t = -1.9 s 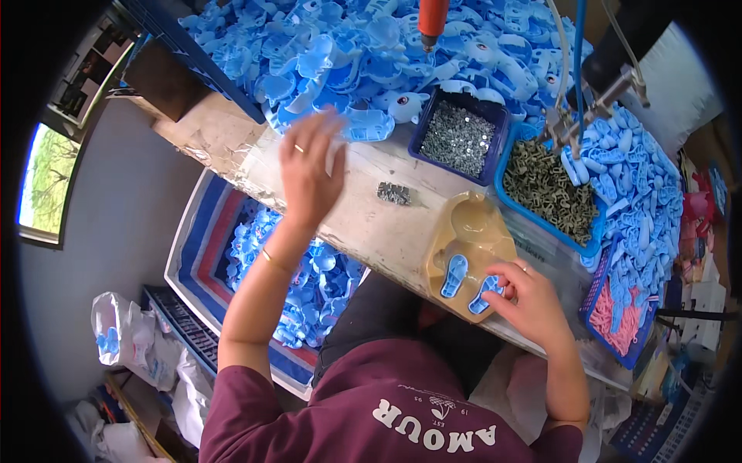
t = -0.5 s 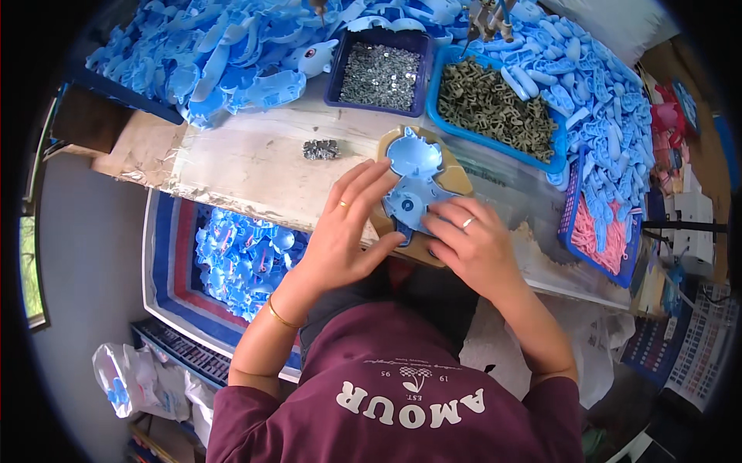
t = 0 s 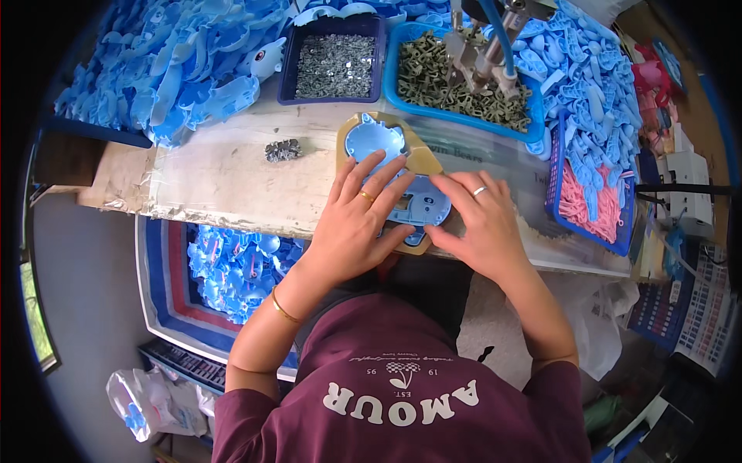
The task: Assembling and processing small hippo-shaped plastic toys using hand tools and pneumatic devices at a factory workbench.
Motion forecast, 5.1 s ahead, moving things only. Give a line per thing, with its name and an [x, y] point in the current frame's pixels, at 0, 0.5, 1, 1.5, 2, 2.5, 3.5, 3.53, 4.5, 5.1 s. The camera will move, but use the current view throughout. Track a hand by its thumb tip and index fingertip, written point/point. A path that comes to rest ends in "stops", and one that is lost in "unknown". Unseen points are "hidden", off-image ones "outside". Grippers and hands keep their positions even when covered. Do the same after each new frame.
blue hippo body shell: [400, 185] [401, 185] [401, 183] [397, 181] [399, 177] [394, 178] [394, 178] [394, 178] [394, 178] [379, 169]
pink plastic lever: hidden hidden hidden hidden hidden hidden [520, 179] [497, 189] [411, 208] [382, 195]
small olive forked clip: hidden hidden hidden hidden [459, 75] [421, 183] [421, 198] [423, 199] [405, 208] hidden
left hand: [406, 228]/[411, 175] [412, 228]/[416, 178] [406, 225]/[417, 176] [406, 224]/[414, 182] [410, 218]/[415, 174] [413, 167]/[420, 172] [415, 184]/[416, 186] [417, 184]/[417, 186] [396, 191]/[404, 180] [368, 205]/[372, 189]
right hand: [436, 227]/[434, 179] [431, 226]/[431, 182] [428, 229]/[430, 181] [448, 100]/[453, 86] [461, 82]/[458, 76] [499, 195]/[497, 183] [537, 181]/[530, 167] [520, 188]/[512, 173] [421, 214]/[421, 203] [389, 194]/[394, 188]

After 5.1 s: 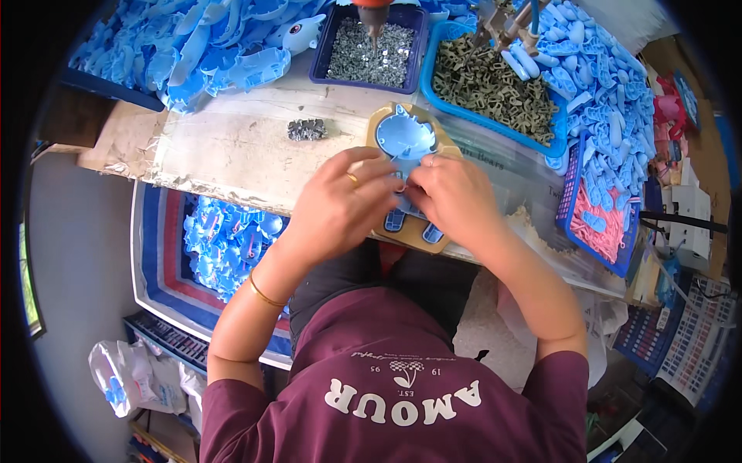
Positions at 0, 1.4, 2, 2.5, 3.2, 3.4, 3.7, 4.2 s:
blue hippo body shell: [409, 162] [421, 179] [421, 179] [421, 179] [421, 179] [421, 179] [433, 192] [429, 184]
orange electric screwdriver: [372, 12] outside outside [527, 31] [541, 52] [541, 60] [570, 79] [559, 90]
pink plastic lever: [405, 189] [435, 196] stops
left hand: [392, 197]/[398, 182] [354, 80]/[357, 73] [377, 69]/[369, 66] [436, 170]/[429, 158] [443, 186]/[439, 173] [447, 188]/[441, 174] [446, 201]/[439, 186] [448, 214]/[449, 184]

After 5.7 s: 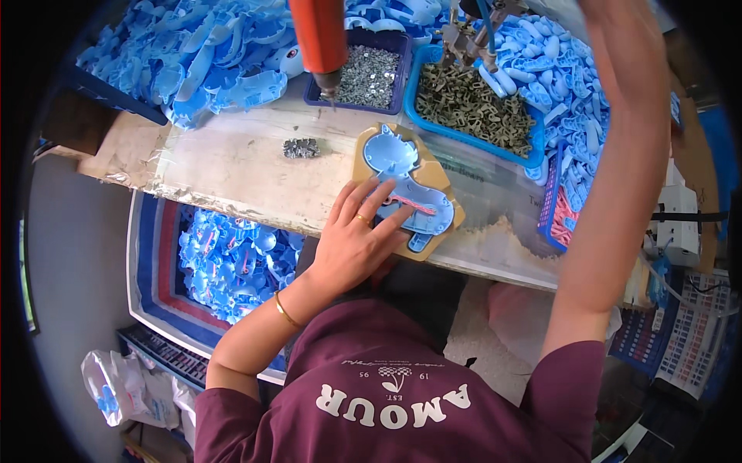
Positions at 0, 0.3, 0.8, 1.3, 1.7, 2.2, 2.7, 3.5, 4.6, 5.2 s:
black pneumatic screwdriver with blue hose: [478, 29] [506, 55] [507, 80] [502, 85] [475, 32] outside stops
small blue toy leg: hidden hidden hidden hidden hidden hidden [501, 207] [418, 226] [381, 229] [381, 229]
small blue toy leg: hidden hidden hidden hidden hidden hidden hidden [615, 210] [422, 233] [419, 239]
left hand: [396, 235]/[409, 208] [400, 235]/[405, 205] [401, 233]/[406, 202] [396, 235]/[403, 204] [371, 236]/[373, 225] [194, 266]/[191, 234] [456, 256]/[485, 213] [400, 257]/[424, 237] [202, 76]/[183, 62] [289, 192]/[324, 170]

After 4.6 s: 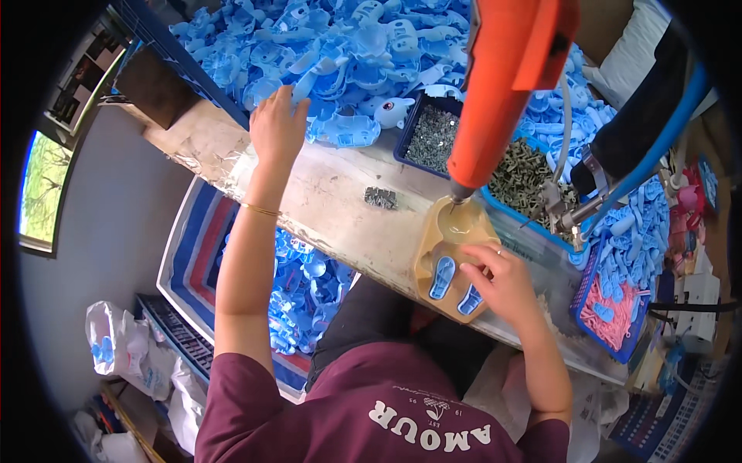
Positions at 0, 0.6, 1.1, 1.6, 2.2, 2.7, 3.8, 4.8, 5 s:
blue hippo body shell: hidden [416, 208] [461, 248] [468, 258] [466, 259] [463, 257] [461, 251] stops
pink plastic lever: hidden hidden hidden hidden hidden hidden hidden [530, 281] [492, 282]
left hand: [303, 99]/[287, 78] [371, 236]/[404, 224] [435, 288]/[445, 236] [457, 296]/[478, 250] [463, 294]/[483, 259] [462, 294]/[479, 260] [470, 258]/[473, 252] [482, 260]/[480, 263] [477, 255]/[472, 263]
right hand: [464, 269]/[465, 250] [420, 268]/[437, 214] [460, 297]/[459, 273] [474, 301]/[494, 260] [478, 301]/[493, 266] [531, 205]/[525, 199] [602, 315]/[605, 304] [534, 305]/[534, 296] [495, 299]/[498, 289]

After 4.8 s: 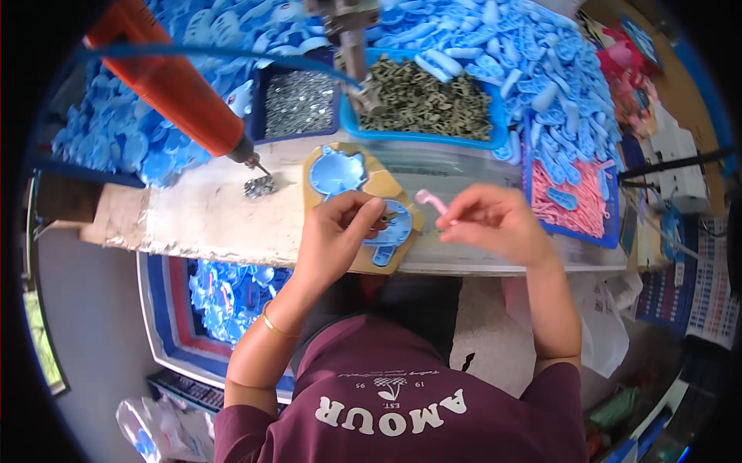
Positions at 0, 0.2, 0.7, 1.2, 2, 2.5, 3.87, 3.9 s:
blue hippo body shell: [363, 203] [363, 203] [363, 203] [363, 203] [351, 200] [351, 200] [312, 209] [312, 209]
orange electric screwdriver: [172, 83] [172, 83] [172, 83] [172, 83] [172, 83] hidden [343, 16] [344, 16]
pink plastic lever: [434, 203] [394, 221] [394, 229] [359, 224] [369, 220] [369, 218] [376, 218] [376, 218]
small olive forked clip: [381, 220] [367, 223] [362, 234] [328, 229] hidden hidden [304, 225] [304, 225]
left hand: [375, 202]/[380, 205] [368, 198]/[372, 208] [369, 209]/[375, 219] [303, 189]/[308, 178] [350, 249]/[350, 222] [351, 249]/[349, 224] [303, 112]/[304, 111] [302, 112]/[303, 112]
right hand: [454, 228]/[451, 217] [408, 237]/[407, 225] [405, 242]/[400, 225] [362, 227]/[365, 219] [380, 225]/[381, 215] [388, 227]/[393, 225] [276, 83]/[285, 43] [277, 84]/[285, 44]

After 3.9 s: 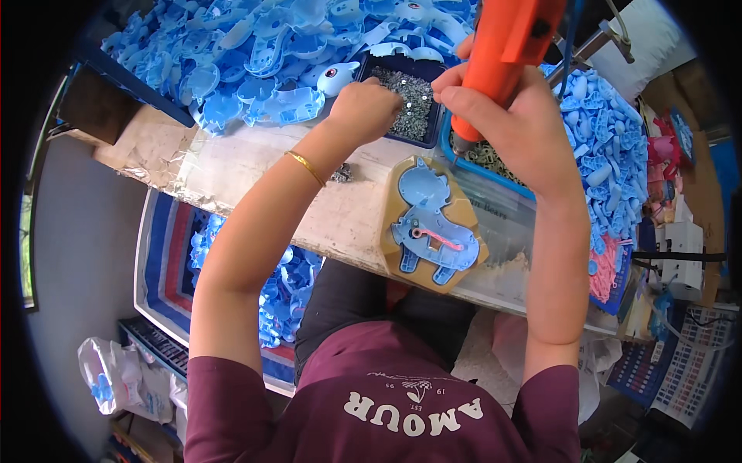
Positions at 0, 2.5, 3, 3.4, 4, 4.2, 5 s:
blue hippo body shell: [429, 221] [438, 228] [438, 232] [438, 233] [380, 266] [235, 282] hidden
orange electric screwdriver: [501, 58] [388, 36] stops
black pneumatic screwdriver with blue hose: [586, 29] [534, 71] [544, 125] [545, 133] [548, 53] stops
small blue toy leg: [443, 274] [443, 274] [443, 274] [443, 274] [370, 331] hidden hidden
small blue toy leg: hidden hidden hidden hidden hidden [556, 131] [447, 252]
pink plastic lever: [438, 238] [438, 238] [438, 238] [438, 238] [374, 284] [243, 289] hidden
left hand: [389, 113]/[388, 113] [418, 264]/[434, 242] [418, 262]/[434, 237] [415, 261]/[428, 238] [324, 295]/[325, 285] [209, 300]/[205, 270] [443, 262]/[462, 237]

